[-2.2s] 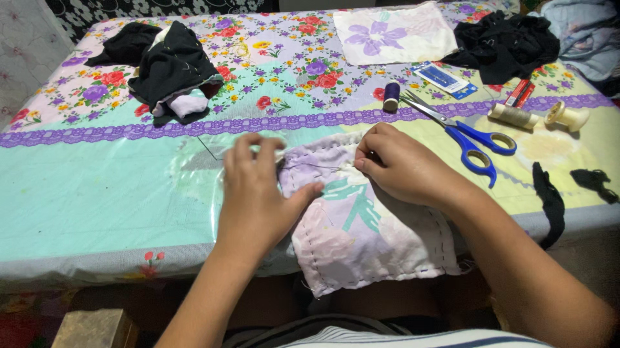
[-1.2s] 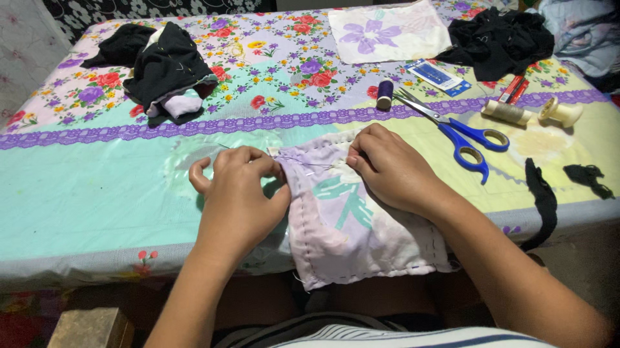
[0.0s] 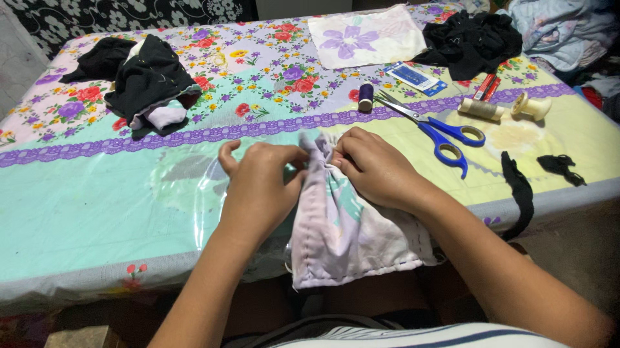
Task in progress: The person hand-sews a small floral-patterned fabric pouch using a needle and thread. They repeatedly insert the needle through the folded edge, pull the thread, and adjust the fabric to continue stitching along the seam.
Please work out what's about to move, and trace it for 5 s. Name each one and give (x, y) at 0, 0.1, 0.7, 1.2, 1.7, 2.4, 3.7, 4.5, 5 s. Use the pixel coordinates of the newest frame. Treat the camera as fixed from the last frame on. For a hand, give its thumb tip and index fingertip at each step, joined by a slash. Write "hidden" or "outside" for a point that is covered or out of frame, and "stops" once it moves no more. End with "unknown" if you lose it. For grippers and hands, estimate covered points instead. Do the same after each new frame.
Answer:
floral fabric pouch with stitched edges: (351, 215) (352, 215) (354, 206) (349, 212) (347, 214) (343, 214) (340, 191) (325, 197) (345, 202)
sewing needle with dark thread: hidden hidden (217, 180) (240, 172) (258, 166) (175, 154) (217, 180) (317, 149) (380, 130)
left hand: (305, 174)/(306, 168) (307, 170)/(301, 177) (207, 181)/(206, 184) (302, 171)/(306, 153) (255, 170)/(249, 164) (149, 170)/(159, 154) (206, 182)/(211, 180) (284, 168)/(274, 149) (297, 185)/(286, 162)
right hand: (335, 163)/(341, 160) (334, 163)/(341, 161) (350, 154)/(352, 154) (362, 152)/(359, 142) (336, 172)/(334, 139) (323, 188)/(334, 125) (323, 168)/(335, 107) (320, 171)/(315, 163) (394, 123)/(387, 126)

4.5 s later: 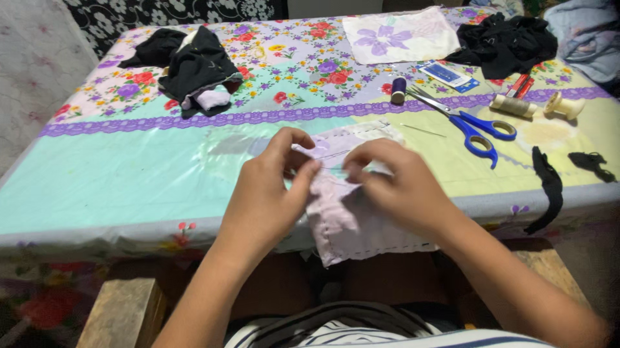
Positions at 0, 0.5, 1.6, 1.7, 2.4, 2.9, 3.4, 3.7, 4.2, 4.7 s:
floral fabric pouch with stitched edges: (356, 195) (374, 201) (362, 208) (360, 208) (356, 212) (353, 209) (354, 207) (350, 205) (350, 204) (346, 201)
sewing needle with dark thread: (349, 148) (413, 132) (348, 159) (347, 160) (348, 176) (342, 174) (348, 172) (345, 169) (341, 172) (334, 169)
left hand: (319, 164)/(310, 146) (328, 182)/(317, 159) (334, 179)/(322, 174) (335, 180)/(331, 174) (330, 181)/(324, 177) (338, 179)/(333, 172) (326, 174)/(325, 167) (331, 170)/(323, 169) (324, 173)/(319, 168) (325, 169)/(324, 162)
right hand: (352, 169)/(347, 161) (427, 126)/(419, 128) (366, 162)/(358, 159) (365, 162)/(357, 161) (372, 172)/(360, 171) (367, 178)/(354, 168) (366, 168)/(360, 170) (364, 157)/(357, 156) (370, 174)/(354, 166) (350, 172)/(342, 164)

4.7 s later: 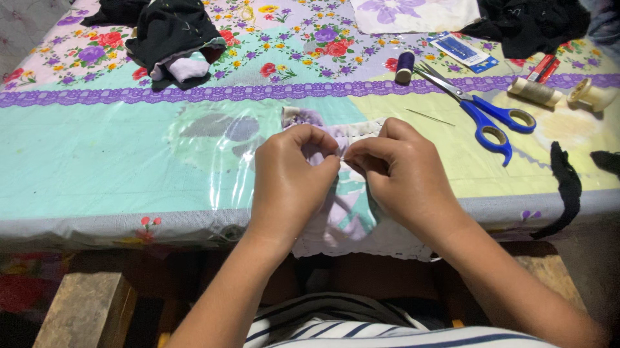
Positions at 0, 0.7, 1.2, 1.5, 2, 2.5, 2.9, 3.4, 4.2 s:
floral fabric pouch with stitched edges: (353, 193) (356, 195) (359, 195) (359, 193) (369, 196) (384, 186) (373, 176) stops
sewing needle with dark thread: (343, 159) (350, 155) (354, 147) (352, 146) (346, 138) (355, 129) (362, 122) stops
left hand: (332, 157)/(331, 150) (334, 154)/(328, 146) (342, 147)/(335, 139) (345, 149)/(338, 139) (329, 144)/(320, 107) (373, 155)/(344, 110) (352, 149)/(338, 108) (364, 158)/(329, 106) (350, 154)/(328, 106)
right hand: (359, 161)/(351, 152) (366, 156)/(359, 156) (371, 150)/(364, 146) (367, 152)/(360, 148) (359, 139)/(355, 133) (364, 130)/(358, 96) (360, 154)/(374, 103) (360, 158)/(374, 106) (364, 157)/(377, 112)

